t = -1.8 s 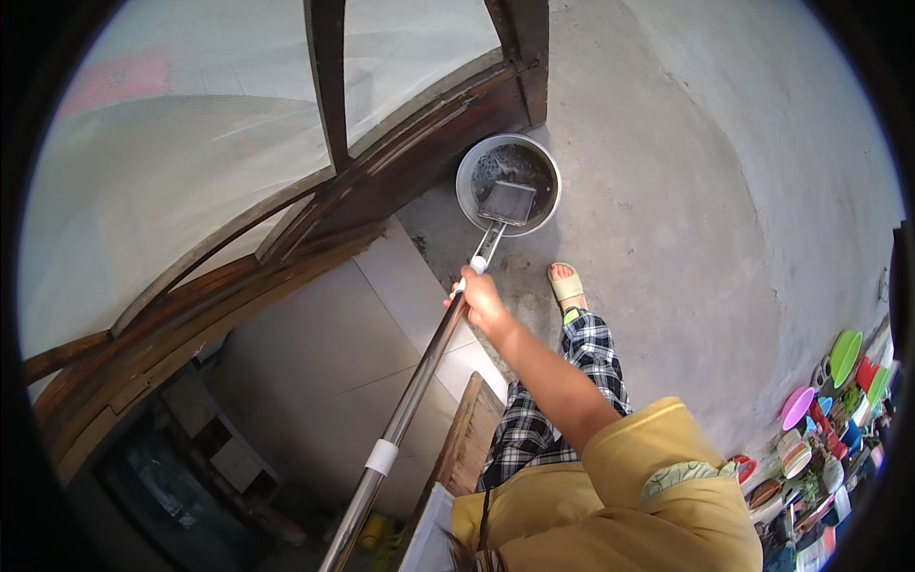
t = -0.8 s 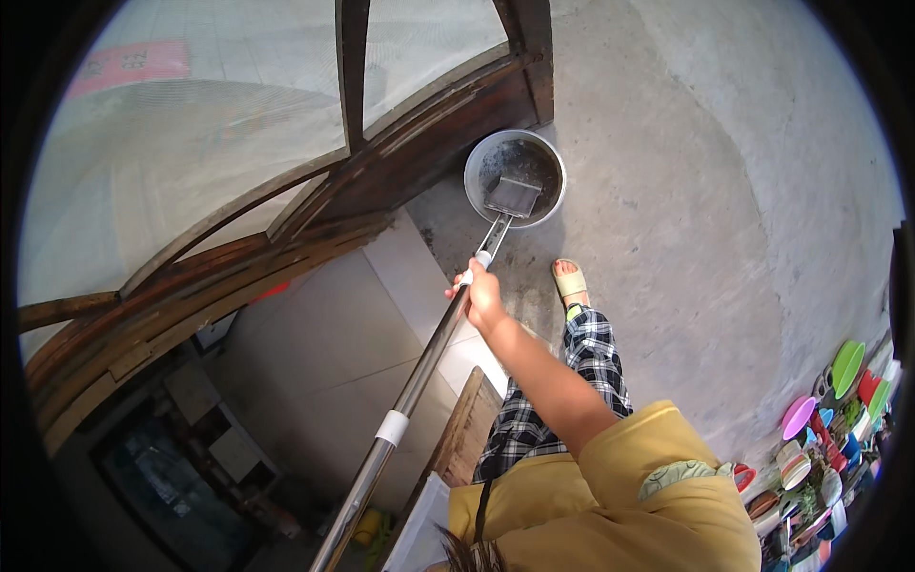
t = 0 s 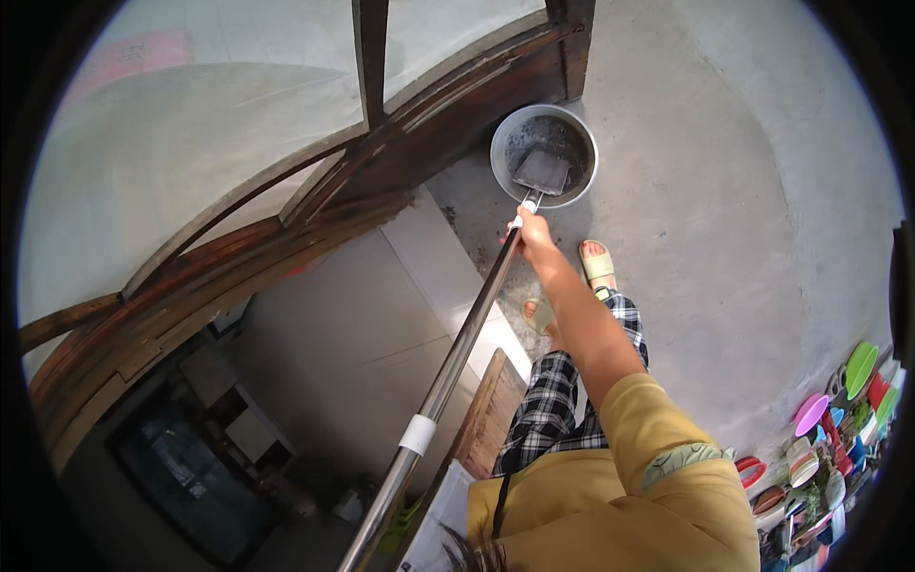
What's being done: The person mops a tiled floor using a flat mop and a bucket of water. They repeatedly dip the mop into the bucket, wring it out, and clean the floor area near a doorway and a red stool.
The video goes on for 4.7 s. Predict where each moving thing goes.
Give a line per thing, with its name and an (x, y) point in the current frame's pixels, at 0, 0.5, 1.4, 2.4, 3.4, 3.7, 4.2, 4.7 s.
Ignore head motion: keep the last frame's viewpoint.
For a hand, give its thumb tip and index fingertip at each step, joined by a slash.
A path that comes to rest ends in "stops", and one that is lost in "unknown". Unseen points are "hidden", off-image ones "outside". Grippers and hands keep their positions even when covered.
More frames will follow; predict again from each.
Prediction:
flat mop with steel handle: (486, 297) (460, 322) (460, 318) (480, 293) (466, 307) (457, 312) (465, 313) (474, 305)
right hand: (520, 206)/(513, 221) (468, 290)/(461, 306) (480, 258)/(475, 271) (510, 208)/(506, 221) (500, 230)/(493, 245) (453, 311)/(443, 327) (463, 301)/(450, 318) (512, 209)/(506, 221)

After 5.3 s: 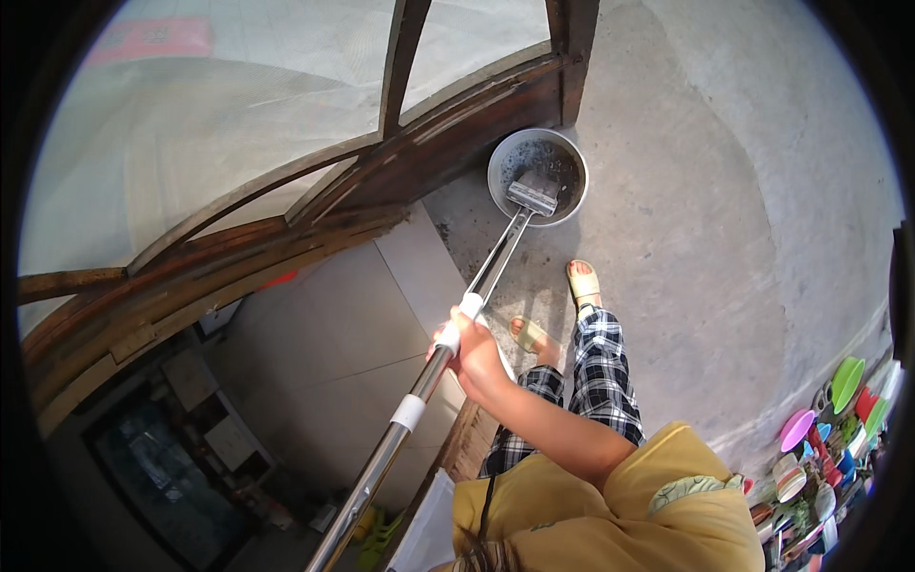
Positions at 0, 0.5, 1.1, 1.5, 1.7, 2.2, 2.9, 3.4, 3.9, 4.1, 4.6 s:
flat mop with steel handle: (462, 317) (472, 302) (478, 277) (448, 295) (451, 292) (462, 309) (475, 288) (466, 306) (482, 289) (467, 301) (474, 296)
right hand: (460, 303)/(452, 318) (499, 239)/(493, 251) (509, 218)/(508, 225) (459, 294)/(456, 308) (460, 289)/(457, 302) (500, 237)/(496, 246) (513, 217)/(511, 226) (451, 312)/(447, 323) (506, 224)/(504, 230) (471, 286)/(467, 297) (499, 238)/(496, 248)

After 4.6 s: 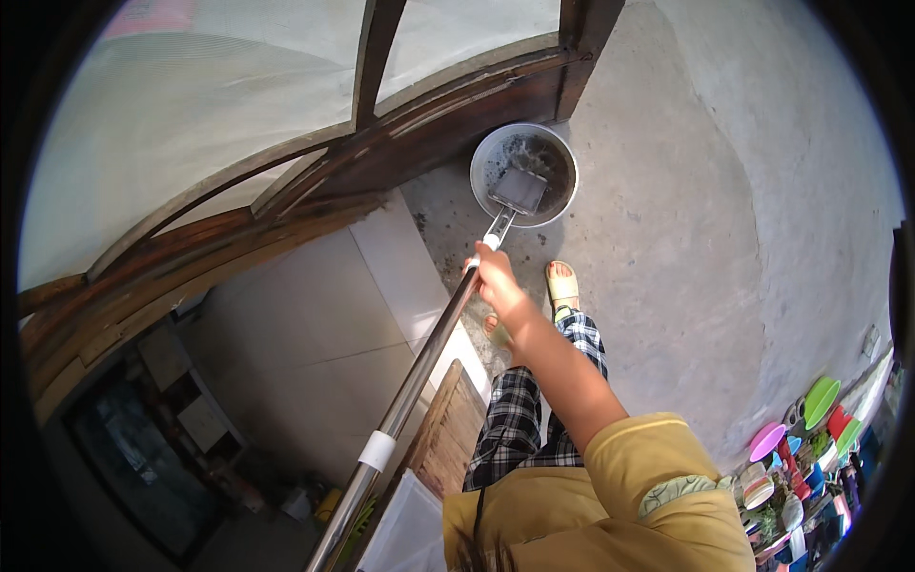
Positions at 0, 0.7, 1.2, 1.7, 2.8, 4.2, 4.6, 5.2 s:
flat mop with steel handle: (446, 320) (432, 337) (450, 330) (434, 347) (403, 460) outside (715, 470) (742, 425)
right hand: (478, 240)/(474, 250) (427, 327)/(422, 339) (490, 225)/(487, 233) (446, 301)/(440, 312) (474, 253)/(475, 256) (402, 315)/(399, 309) (612, 413)/(607, 423) (731, 468)/(725, 488)

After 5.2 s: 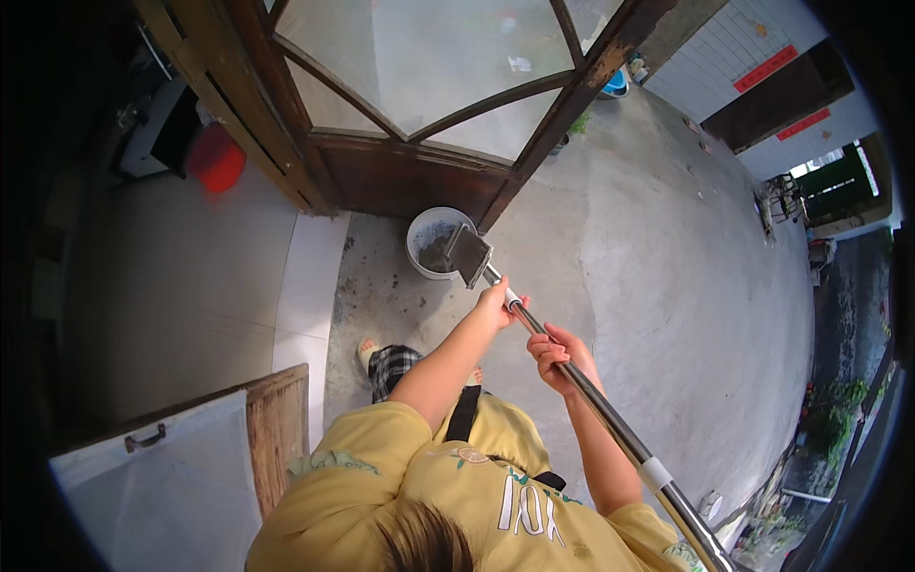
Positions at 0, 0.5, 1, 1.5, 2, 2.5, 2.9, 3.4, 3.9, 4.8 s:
flat mop with steel handle: (558, 357) (564, 331) (570, 315) (589, 303) (576, 309) (584, 299) (585, 296) (573, 310) (575, 318) (596, 312)
left hand: (504, 278)/(510, 289) (523, 262)/(523, 266) (506, 254)/(512, 261) (492, 265)/(509, 269) (508, 288)/(524, 293) (512, 276)/(527, 283) (513, 265)/(520, 270) (500, 276)/(503, 280) (526, 285)/(526, 289) (547, 285)/(549, 292)
right hand: (550, 324)/(549, 336) (562, 294)/(563, 302) (574, 283)/(563, 287) (796, 433)/(805, 432) (822, 510)/(808, 501) (837, 487)/(820, 488) (857, 462)/(834, 464) (844, 476)/(829, 461) (749, 471)/(737, 484) (785, 483)/(767, 472)

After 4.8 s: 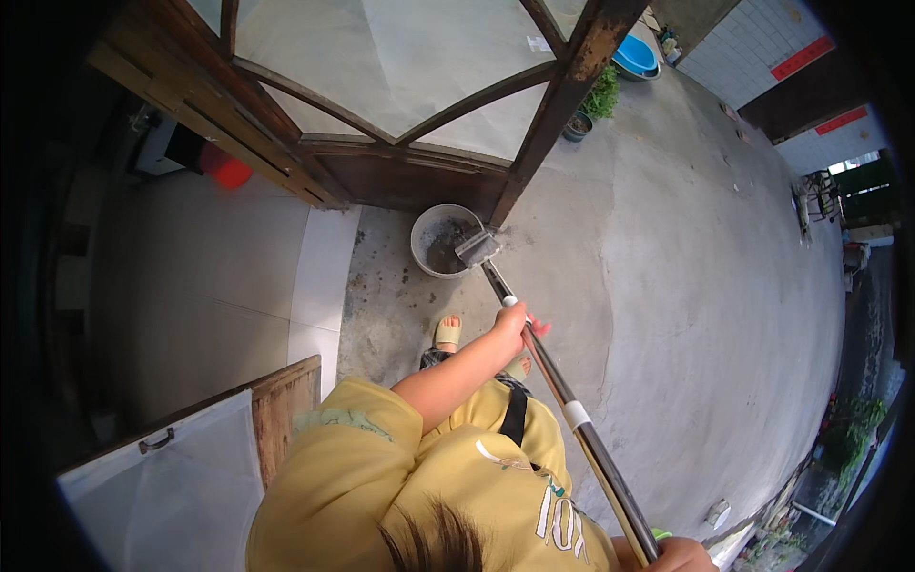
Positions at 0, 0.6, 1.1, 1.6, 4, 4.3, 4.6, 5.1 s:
flat mop with steel handle: (546, 363) (545, 354) (540, 359) (533, 366) (593, 335) (589, 333) (560, 320) (552, 343)
left hand: (526, 303)/(528, 309) (503, 285)/(505, 291) (498, 281)/(497, 288) (490, 284)/(492, 290) (639, 366)/(637, 349) (629, 371)/(628, 353) (581, 353)/(588, 327) (574, 364)/(572, 355)

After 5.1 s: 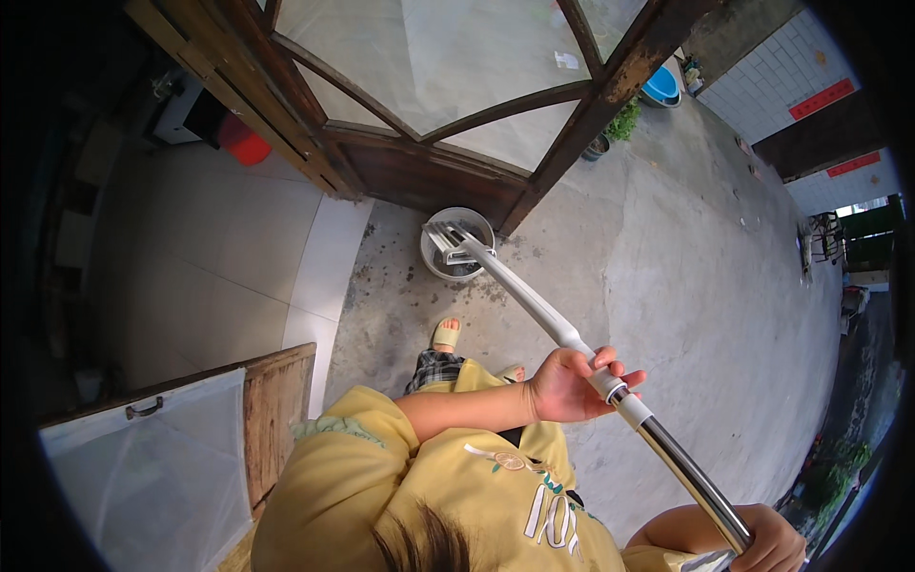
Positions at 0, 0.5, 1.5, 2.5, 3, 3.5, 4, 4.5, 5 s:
flat mop with steel handle: (576, 347) (570, 302) (613, 343) (631, 353) (629, 349) (618, 383) (607, 377) (609, 377) (589, 367)
left hand: (589, 372)/(588, 364) (542, 285)/(551, 293) (607, 319)/(606, 331) (637, 334)/(640, 346) (640, 343)/(648, 349) (623, 355)/(624, 365) (606, 362)/(606, 365) (587, 345)/(586, 348) (550, 326)/(550, 330)
right hand: outside (797, 515)/(784, 510) (827, 523)/(806, 530) unknown

